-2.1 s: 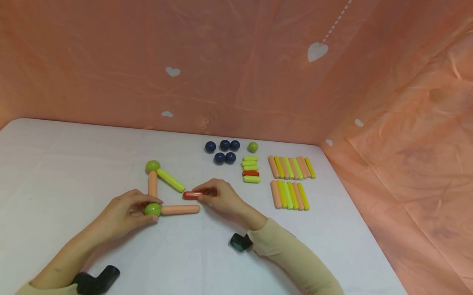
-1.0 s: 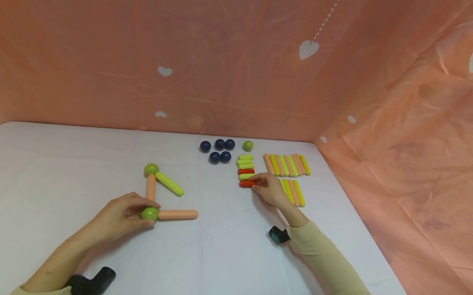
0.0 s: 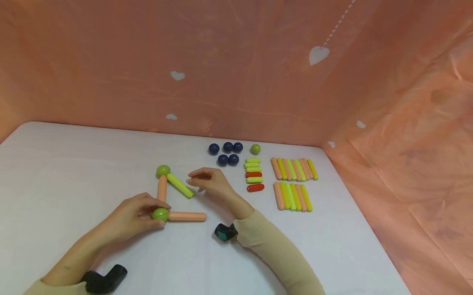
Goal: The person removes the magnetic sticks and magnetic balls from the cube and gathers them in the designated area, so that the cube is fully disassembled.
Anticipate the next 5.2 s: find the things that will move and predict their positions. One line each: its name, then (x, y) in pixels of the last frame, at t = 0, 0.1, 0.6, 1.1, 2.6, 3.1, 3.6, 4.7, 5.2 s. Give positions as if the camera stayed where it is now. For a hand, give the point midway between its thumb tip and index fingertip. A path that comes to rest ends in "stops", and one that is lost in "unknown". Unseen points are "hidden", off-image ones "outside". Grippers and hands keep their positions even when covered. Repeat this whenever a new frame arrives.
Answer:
long yellow-green magnetic stick: (180, 185) (180, 185) (179, 184) (182, 179) (292, 188) (313, 188) (316, 198) stops
long peach magnetic stick: (188, 216) (188, 216) (188, 216) (188, 216) (188, 216) (188, 216) (188, 216) (188, 216) (209, 214)
green magnetic ball: (160, 216) (160, 216) (161, 215) (161, 215) (177, 210) stops
left hand: (165, 218) (165, 218) (166, 218) (165, 218) (182, 212) (182, 212) (182, 212) (178, 210) (179, 210)
right hand: (185, 179) (180, 180) (168, 179) (173, 177) (283, 173) (306, 178) (305, 180) (216, 197) (200, 214)

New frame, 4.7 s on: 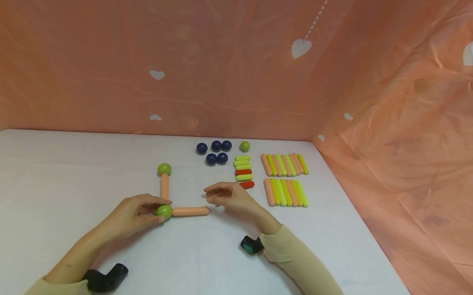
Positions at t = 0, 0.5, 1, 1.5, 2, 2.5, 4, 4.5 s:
long peach magnetic stick: (191, 211) (190, 214) (210, 208) (263, 185) (300, 181) (309, 187) (307, 192) (307, 192)
long peach magnetic stick: (164, 188) (164, 188) (162, 189) (162, 189) (161, 191) (159, 192) (176, 200) (181, 202)
green magnetic ball: (164, 212) (165, 212) (166, 212) (168, 212) (168, 213) (166, 214) (201, 201) (207, 199)
green magnetic ball: (164, 170) (164, 170) (157, 172) (156, 172) (154, 173) (151, 175) (149, 198) (154, 203)
left hand: (165, 212) (165, 212) (167, 212) (169, 211) (160, 206) (152, 180) (153, 200) (158, 206)
right hand: (204, 197) (188, 215) (208, 208) (260, 185) (296, 179) (307, 186) (223, 191) (207, 197)

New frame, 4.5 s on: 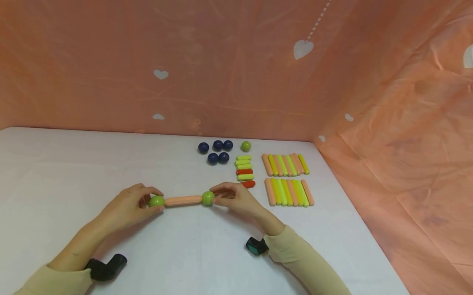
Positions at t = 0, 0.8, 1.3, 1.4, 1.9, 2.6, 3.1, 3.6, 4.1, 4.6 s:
green magnetic ball: (208, 198) (213, 195) (216, 174) (216, 169) (195, 150) (189, 156) stops
right hand: (209, 197) (200, 199) (205, 175) (204, 170) (190, 151) (184, 155) (189, 156) (195, 187) (189, 202) (188, 204)

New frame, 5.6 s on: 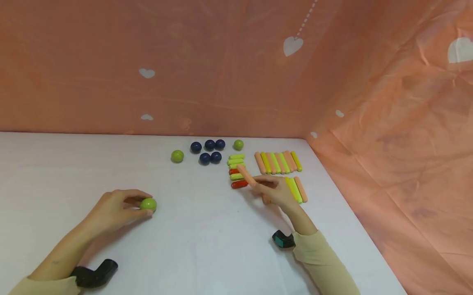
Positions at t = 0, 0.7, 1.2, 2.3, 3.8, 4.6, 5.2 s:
long peach magnetic stick: (248, 177) (284, 174) (299, 178) hidden (306, 188) stops
green magnetic ball: (149, 206) (148, 205) (149, 205) (148, 205) (151, 205) (187, 200) (186, 201)
left hand: (150, 207) (151, 207) (150, 208) (151, 207) (153, 207) (187, 203) (162, 205)
right hand: (250, 183) (285, 179) (300, 181) (283, 175) (226, 187) (224, 191) (213, 192)

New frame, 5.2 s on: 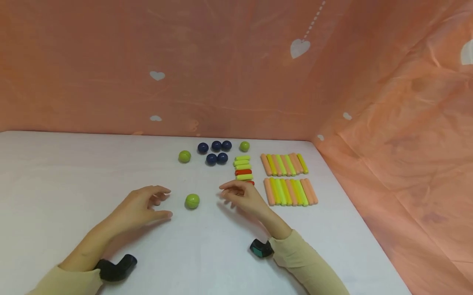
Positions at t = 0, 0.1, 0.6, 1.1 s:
left hand: (169, 204) (159, 205) (143, 206) (141, 207)
right hand: (218, 192) (215, 192) (199, 196) (187, 199)

